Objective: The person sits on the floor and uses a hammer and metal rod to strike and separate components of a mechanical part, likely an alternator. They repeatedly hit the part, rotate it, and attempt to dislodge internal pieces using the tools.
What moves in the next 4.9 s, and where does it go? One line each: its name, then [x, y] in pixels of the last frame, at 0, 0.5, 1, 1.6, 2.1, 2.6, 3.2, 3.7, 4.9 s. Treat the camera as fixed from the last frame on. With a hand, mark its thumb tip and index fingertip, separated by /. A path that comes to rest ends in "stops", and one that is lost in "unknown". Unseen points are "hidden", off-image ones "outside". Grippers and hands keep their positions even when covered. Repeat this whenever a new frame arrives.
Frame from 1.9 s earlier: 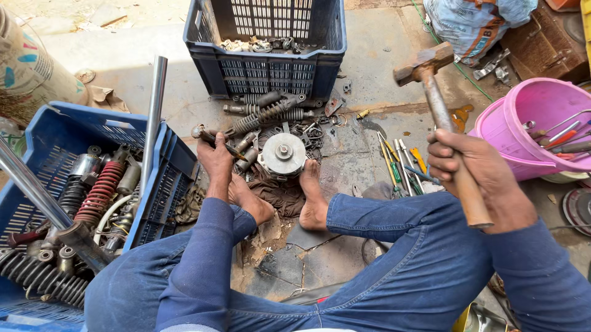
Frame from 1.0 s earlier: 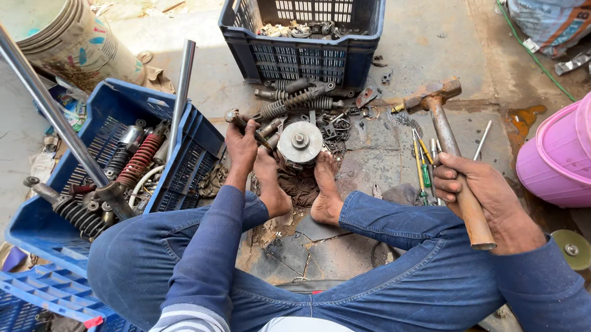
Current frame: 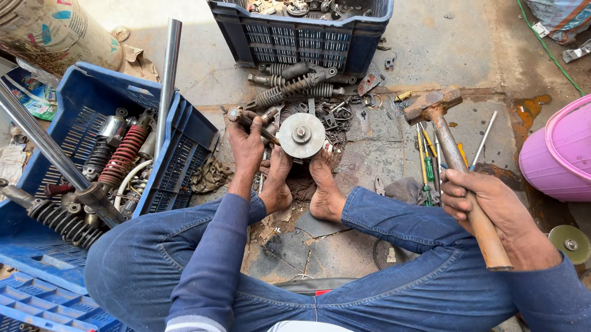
rusty sledge hammer: [452, 157] [445, 154] [439, 150] [363, 97] [338, 65] [337, 68] [358, 72] [364, 79] [391, 137]
metal chisel rod: [256, 127] [282, 114] [291, 102] [300, 85] [300, 85] [301, 86] [308, 89] [306, 90] [323, 129]
left hand: [258, 116]/[257, 117] [286, 108]/[286, 109] [298, 97]/[292, 97] [309, 90]/[302, 79] [309, 88]/[304, 74] [309, 88]/[304, 73] [314, 92]/[308, 80] [315, 94]/[310, 75] [347, 134]/[339, 128]
right hand: [453, 172]/[449, 179] [447, 169]/[441, 177] [435, 172]/[445, 188] [370, 110]/[365, 90] [344, 67]/[336, 50] [345, 71]/[334, 50] [370, 80]/[362, 62] [377, 86]/[369, 66] [385, 138]/[382, 136]

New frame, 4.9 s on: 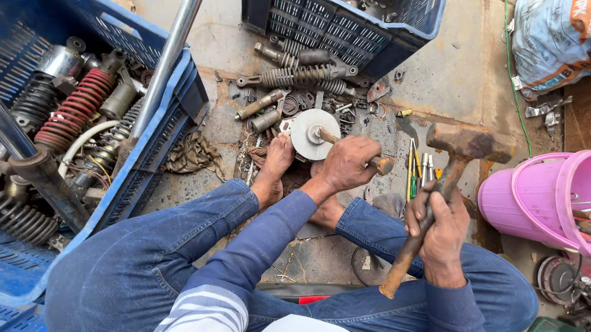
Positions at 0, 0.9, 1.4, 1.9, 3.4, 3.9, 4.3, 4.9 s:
rusty sledge hammer: [443, 194] [433, 196] [426, 196] [425, 198] [550, 138] [559, 97] [465, 125] [468, 140]
metal chisel rod: [351, 149] [351, 150] [348, 146] [339, 85] [351, 102] [352, 110] [349, 110] [341, 89]
left hand: [378, 163]/[372, 156] [372, 166]/[369, 162] [371, 157]/[366, 152] [351, 82]/[343, 92] [362, 100]/[357, 101] [362, 106]/[364, 94] [360, 108]/[359, 106] [354, 88]/[345, 94]
right hand: [438, 194]/[429, 187] [433, 207]/[417, 195] [426, 203]/[410, 196] [428, 203]/[410, 195] [466, 133]/[452, 139] [452, 116]/[450, 137] [445, 135]/[442, 158] [488, 128]/[451, 153]

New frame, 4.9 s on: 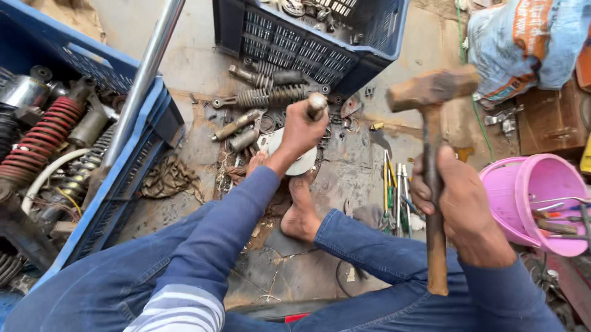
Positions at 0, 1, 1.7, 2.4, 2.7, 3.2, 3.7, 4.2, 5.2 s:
rusty sledge hammer: [432, 157] [409, 154] [530, 141] [429, 138] [405, 175] [410, 178] [414, 185] [412, 187] [429, 185]
metal chisel rod: [314, 111] [317, 110] [318, 127] [329, 121] [307, 128] [290, 127] [302, 143] [319, 163] [335, 188]
left hand: [326, 109]/[317, 116] [325, 114]/[319, 118] [332, 126]/[329, 123] [335, 130]/[334, 129] [322, 116]/[315, 122] [299, 119]/[285, 133] [295, 132]/[288, 141] [302, 144]/[287, 158] [334, 199]/[333, 193]
right hand: [448, 146]/[419, 170] [417, 153]/[400, 166] [433, 155]/[427, 169] [404, 161]/[406, 166] [415, 169]/[395, 189] [418, 174]/[397, 191] [421, 185]/[402, 200] [419, 189]/[399, 203] [439, 178]/[415, 191]

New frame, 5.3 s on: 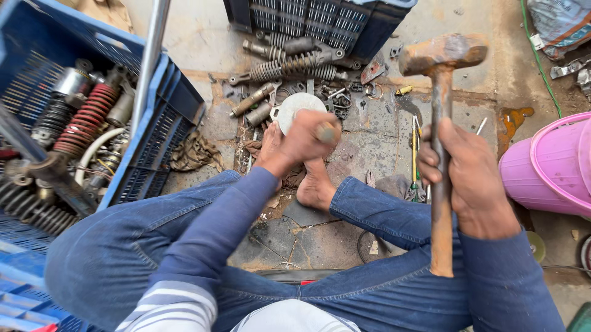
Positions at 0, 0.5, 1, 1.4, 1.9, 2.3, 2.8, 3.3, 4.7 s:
rusty sledge hammer: [441, 138] [545, 176] [457, 170] [378, 198] [372, 190] stops
metal chisel rod: [321, 132] [167, 294] [239, 148] [202, 192] [213, 166] [224, 143] stops
round metal motor (alternator): [299, 116] [299, 116] [299, 116] [299, 116] [299, 116] [299, 107] [300, 107] [302, 102] [300, 96]
left hand: [335, 141]/[334, 134] [231, 111]/[225, 108] [247, 143]/[242, 123] [228, 169]/[218, 165] [253, 142]/[247, 128] [278, 108]/[275, 108] [279, 110]/[276, 108] [299, 114]/[293, 115] [282, 124]/[264, 92]
right hand: [447, 120]/[427, 137] [547, 112]/[541, 129] [448, 197]/[443, 185] [388, 203]/[393, 207] [365, 179]/[372, 169] [323, 109]/[326, 111] [319, 113]/[321, 116] [330, 113]/[325, 113] [335, 153]/[337, 150]

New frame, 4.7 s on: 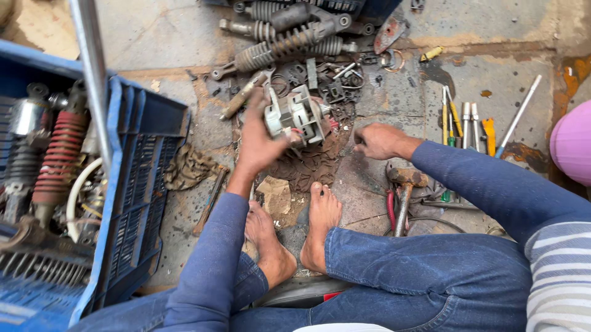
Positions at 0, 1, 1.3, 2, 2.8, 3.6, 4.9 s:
rusty sledge hammer: [404, 201] [404, 201] [404, 201] [404, 201] [400, 194] [432, 178] [346, 159]
metal chisel rod: [211, 201] [214, 181] [203, 123] [268, 114] [299, 95] [299, 97] [291, 108]
round metal motor (alternator): [297, 117] [298, 134] stops
left hand: [286, 132]/[258, 95] [228, 181]/[215, 168] [232, 131]/[225, 122] [290, 112]/[280, 103] [324, 98]/[315, 75] [317, 96]/[314, 73] [317, 102]/[313, 91]
right hand: [357, 150]/[360, 143] [359, 146]/[363, 136] [362, 143]/[366, 133] [370, 140]/[374, 131] [393, 166]/[401, 160] [426, 175]/[434, 161] [375, 129]/[352, 91]

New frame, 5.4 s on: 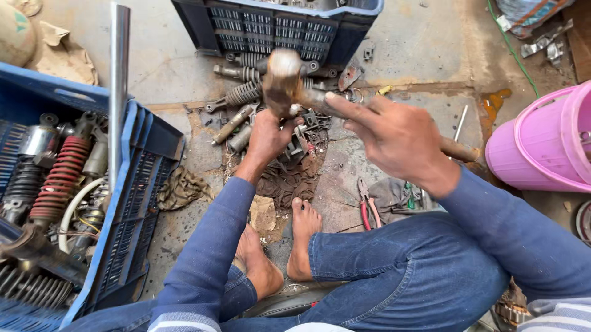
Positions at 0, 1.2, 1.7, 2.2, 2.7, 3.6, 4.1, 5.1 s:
rusty sledge hammer: [342, 109] [345, 118] [354, 108] [406, 130] [381, 141] [388, 167] [371, 169] [370, 177]
metal chisel rod: [284, 118] [285, 123] [282, 117] [292, 119] [292, 119] [292, 119] [292, 119] [299, 117]
left hand: [302, 122]/[299, 111] [302, 121]/[297, 112] [295, 126]/[289, 112] [294, 165]/[270, 118] [294, 165]/[270, 122] [292, 168]/[271, 124] [294, 165]/[269, 119] [297, 166]/[279, 121]
right hand: [350, 125]/[332, 95] [351, 132]/[330, 104] [358, 128]/[350, 93] [394, 124]/[397, 106] [372, 139]/[377, 114] [377, 159]/[377, 162] [362, 173]/[372, 174] [290, 125]/[295, 120]

